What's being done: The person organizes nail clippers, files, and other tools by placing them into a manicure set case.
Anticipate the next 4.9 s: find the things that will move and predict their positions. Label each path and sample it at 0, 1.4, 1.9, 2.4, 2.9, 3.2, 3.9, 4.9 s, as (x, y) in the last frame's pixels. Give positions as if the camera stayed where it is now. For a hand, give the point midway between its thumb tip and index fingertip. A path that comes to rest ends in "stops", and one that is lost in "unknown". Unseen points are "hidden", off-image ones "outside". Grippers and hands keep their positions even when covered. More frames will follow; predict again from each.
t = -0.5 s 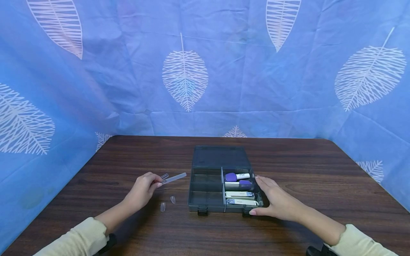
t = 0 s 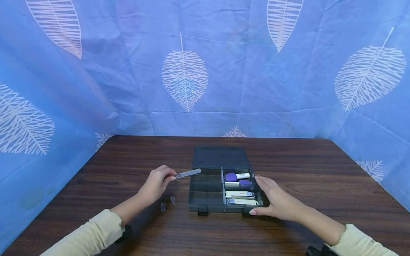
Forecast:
clear glass nail file: (188, 174) (207, 175) stops
left hand: (180, 178) (203, 176) (202, 177) (203, 168) (187, 167) (177, 168) (158, 179) (150, 188)

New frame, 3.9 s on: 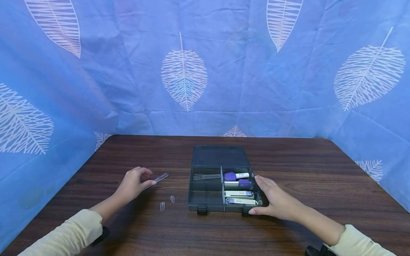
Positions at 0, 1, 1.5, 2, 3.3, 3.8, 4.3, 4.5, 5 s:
clear glass nail file: (157, 180) (156, 180) (157, 180) (157, 180) (175, 171) (188, 169) (203, 170) (206, 172) (207, 180)
left hand: (157, 178) (149, 188) (149, 186) (151, 184) (168, 173) (182, 171) (196, 172) (200, 173) (204, 177)

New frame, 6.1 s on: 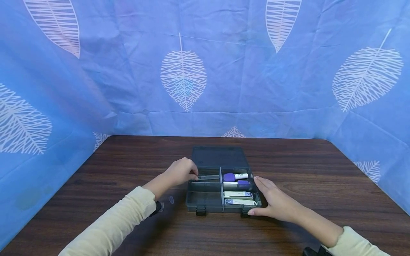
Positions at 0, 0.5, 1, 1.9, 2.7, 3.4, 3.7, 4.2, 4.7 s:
clear almond-shaped nail tip: (171, 200) (171, 200) (171, 200) (171, 200) (173, 200) (177, 193) (181, 191) (193, 189) (210, 193)
left hand: (202, 179) (193, 177) (181, 186) (176, 199) (175, 200) (180, 194) (184, 192) (196, 191) (212, 194)

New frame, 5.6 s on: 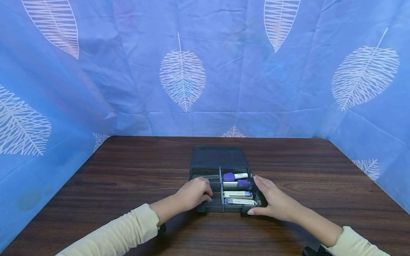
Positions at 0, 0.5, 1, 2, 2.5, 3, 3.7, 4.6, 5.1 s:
clear square nail tip: (161, 208) (161, 208) (161, 208) (161, 208) (160, 208) (161, 208) (165, 206) (179, 194) (194, 191)
left hand: (216, 198) (209, 189) (194, 193) (170, 205) (168, 208) (166, 209) (168, 207) (182, 196) (198, 193)

